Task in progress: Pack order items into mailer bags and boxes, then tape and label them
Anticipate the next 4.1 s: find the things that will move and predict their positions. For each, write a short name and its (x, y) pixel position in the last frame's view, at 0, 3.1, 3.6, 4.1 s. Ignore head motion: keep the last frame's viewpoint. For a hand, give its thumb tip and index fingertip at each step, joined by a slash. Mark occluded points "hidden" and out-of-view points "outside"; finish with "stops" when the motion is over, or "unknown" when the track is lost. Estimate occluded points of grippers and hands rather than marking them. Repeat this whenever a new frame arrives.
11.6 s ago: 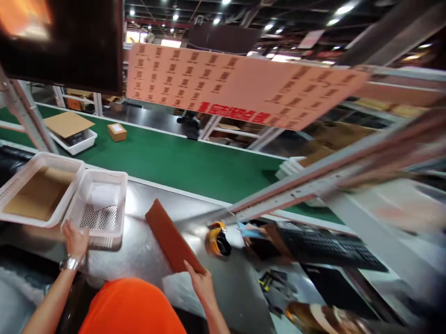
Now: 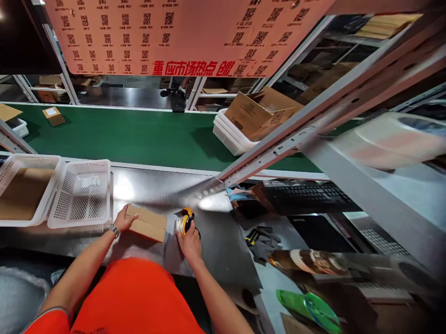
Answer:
small brown cardboard box: (146, 225) (154, 230) (156, 226) (160, 227)
yellow and black tape dispenser: (185, 223) (194, 265) (189, 228) (195, 224)
left hand: (136, 214)/(134, 206) (139, 212)/(138, 220) (139, 210)/(139, 221) (141, 211)/(142, 229)
right hand: (177, 229)/(187, 220) (194, 274)/(186, 260) (183, 241)/(187, 228) (167, 221)/(175, 212)

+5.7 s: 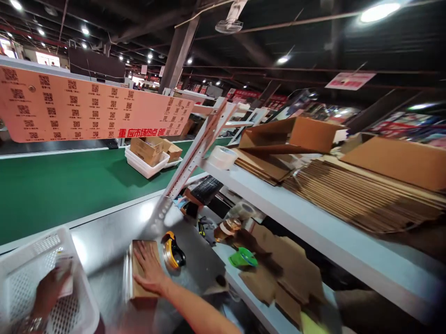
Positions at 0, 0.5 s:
white shipping label: (65, 276) (142, 306)
left hand: (72, 268)/(66, 276) (145, 305)/(138, 306)
right hand: (134, 278)/(132, 249) (142, 292)/(134, 301)

